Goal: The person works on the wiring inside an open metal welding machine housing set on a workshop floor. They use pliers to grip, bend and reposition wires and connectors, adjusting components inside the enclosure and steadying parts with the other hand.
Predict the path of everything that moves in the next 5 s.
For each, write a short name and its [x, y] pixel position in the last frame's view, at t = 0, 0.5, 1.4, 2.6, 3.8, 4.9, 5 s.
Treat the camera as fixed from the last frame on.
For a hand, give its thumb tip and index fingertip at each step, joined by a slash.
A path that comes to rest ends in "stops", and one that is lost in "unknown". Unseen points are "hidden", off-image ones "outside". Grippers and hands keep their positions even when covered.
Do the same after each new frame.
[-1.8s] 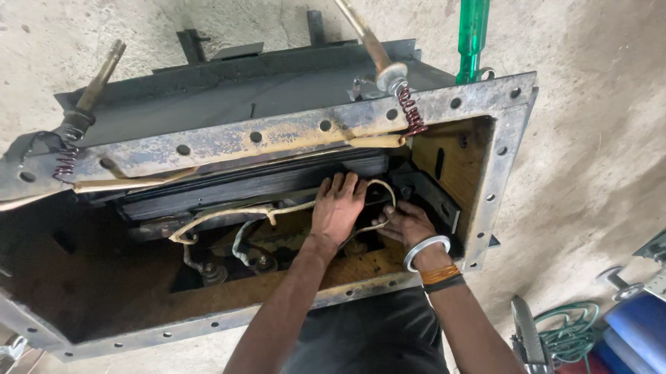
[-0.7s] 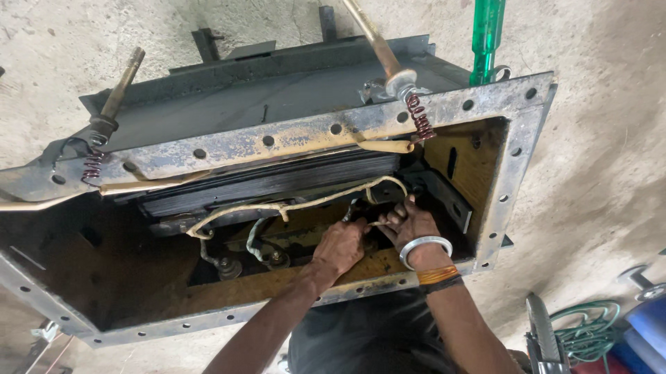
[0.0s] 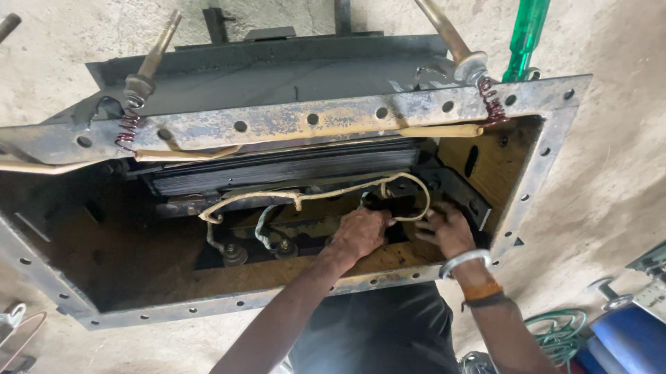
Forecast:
red-handled pliers: hidden hidden hidden [353, 258] [361, 230] [411, 305] [419, 297]
left hand: [387, 226]/[387, 222] [350, 241]/[354, 233] [349, 237]/[351, 233] [355, 223]/[344, 217] [330, 257]/[316, 240] [393, 326]/[398, 307] [417, 348]/[416, 301]
right hand: [429, 210]/[426, 202] [397, 222]/[402, 216] [408, 257]/[408, 248] [370, 262]/[372, 245] [386, 232]/[397, 227] [427, 313]/[420, 282] [436, 307]/[429, 285]

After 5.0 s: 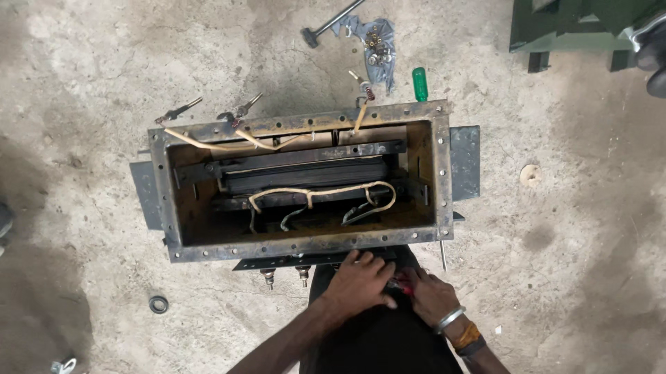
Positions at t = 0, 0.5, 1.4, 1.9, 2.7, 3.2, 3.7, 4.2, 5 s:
red-handled pliers: [402, 285] [432, 296] [392, 252] [386, 245] [377, 242] [374, 244] [379, 238] [380, 241] [385, 242]
cream-sleeved wire with bare end: [382, 184] [380, 187] [395, 178] [391, 179] [392, 177] stops
left hand: [390, 301]/[387, 262] [353, 222]/[349, 227] [365, 205]/[377, 197] [367, 210]/[388, 197] [366, 207]/[384, 197] [375, 208]/[384, 197] [380, 205]/[388, 197] [374, 206]/[388, 196] [372, 211]/[392, 198]
right hand: [416, 291]/[407, 269] [430, 304]/[433, 284] [389, 263]/[375, 263] [381, 256]/[368, 260] [370, 254]/[365, 259] [371, 262]/[363, 258] [376, 261]/[373, 255] [374, 260]/[371, 259] [378, 259]/[377, 255]

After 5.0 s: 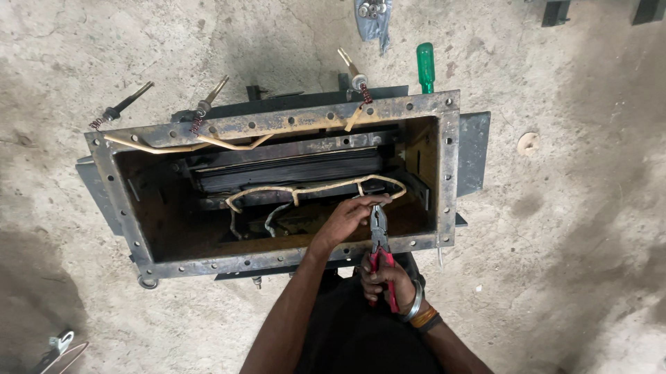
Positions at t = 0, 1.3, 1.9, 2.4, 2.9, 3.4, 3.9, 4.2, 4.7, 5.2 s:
red-handled pliers: [381, 252] [404, 263] [376, 266] [373, 262] [376, 262] [383, 261] [384, 258] [380, 255] [393, 238] [399, 231]
left hand: [366, 215]/[389, 201] [399, 194]/[410, 194] [382, 203]/[389, 204] [381, 204]/[387, 207] [379, 203]/[386, 208] [383, 203]/[392, 208] [362, 189]/[380, 189] [399, 251]/[379, 250] [407, 245]/[410, 248] [394, 240]/[419, 242]
right hand: [374, 276]/[372, 270] [410, 278]/[381, 274] [384, 280]/[355, 285] [380, 275]/[364, 291] [386, 272]/[380, 281] [388, 279]/[383, 287] [379, 274]/[380, 279] [386, 271]/[380, 275] [399, 253]/[398, 258] [403, 247]/[430, 233]

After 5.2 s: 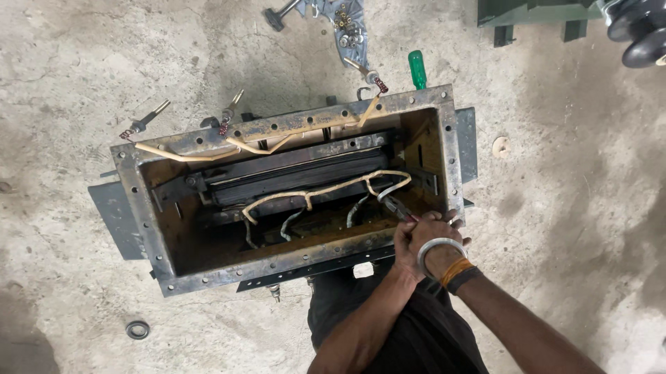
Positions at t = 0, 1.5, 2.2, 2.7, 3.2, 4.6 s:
red-handled pliers: [411, 219] [403, 230] [410, 222] [413, 221] [420, 251] [408, 214]
left hand: [410, 224]/[435, 221] [423, 231]/[433, 239] [417, 222]/[436, 222] [421, 223]/[438, 223] [373, 220]/[369, 213] [376, 170]/[371, 174]
right hand: [416, 237]/[438, 221] [423, 264]/[424, 258] [427, 244]/[441, 221] [429, 249]/[434, 228] [423, 268]/[415, 274] [414, 240]/[406, 239]

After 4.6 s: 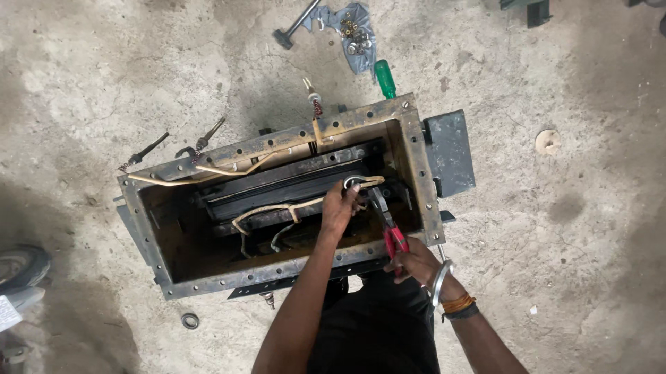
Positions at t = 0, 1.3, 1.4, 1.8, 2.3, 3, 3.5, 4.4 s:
red-handled pliers: [390, 229] [338, 215] [340, 214] [346, 217] [345, 216] [348, 214] [345, 231] [384, 216]
left hand: [358, 183]/[357, 187] [327, 188]/[328, 188] [325, 192]/[327, 187] [344, 188]/[343, 176] [347, 195]/[338, 181] [362, 239]/[328, 216] [325, 227]/[315, 223] [351, 180]/[353, 183]
right hand: [394, 256]/[390, 254] [328, 236]/[323, 229] [328, 234]/[327, 227] [333, 234]/[331, 224] [332, 227]/[331, 219] [328, 236]/[337, 238] [341, 251]/[335, 245] [387, 233]/[389, 239]

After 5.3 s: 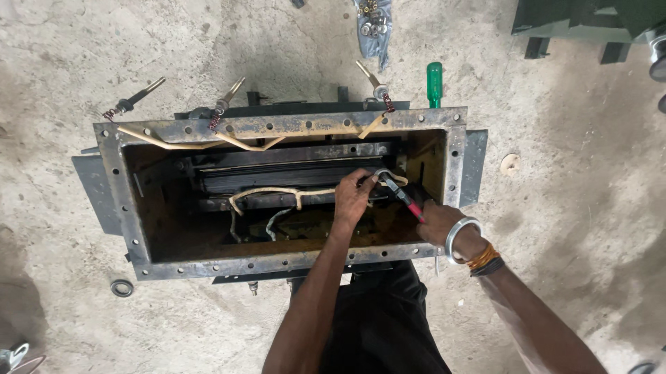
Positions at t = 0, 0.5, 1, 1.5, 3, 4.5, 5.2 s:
red-handled pliers: [412, 206] [426, 199] [436, 196] [433, 197] [426, 199] [398, 182] [434, 181]
cream-sleeved wire with bare end: [396, 179] [400, 178] [394, 174] [394, 174] [398, 181] [380, 191] [387, 188]
left hand: [375, 178]/[374, 179] [384, 176]/[385, 175] [388, 175]/[388, 173] [388, 175]/[389, 171] [436, 200]/[455, 209] [360, 197]/[356, 184] [388, 191]/[384, 185]
right hand: [421, 229]/[430, 220] [432, 220]/[436, 222] [440, 224]/[442, 213] [440, 225]/[446, 222] [448, 234]/[452, 200] [390, 199]/[396, 185] [453, 191]/[441, 161]

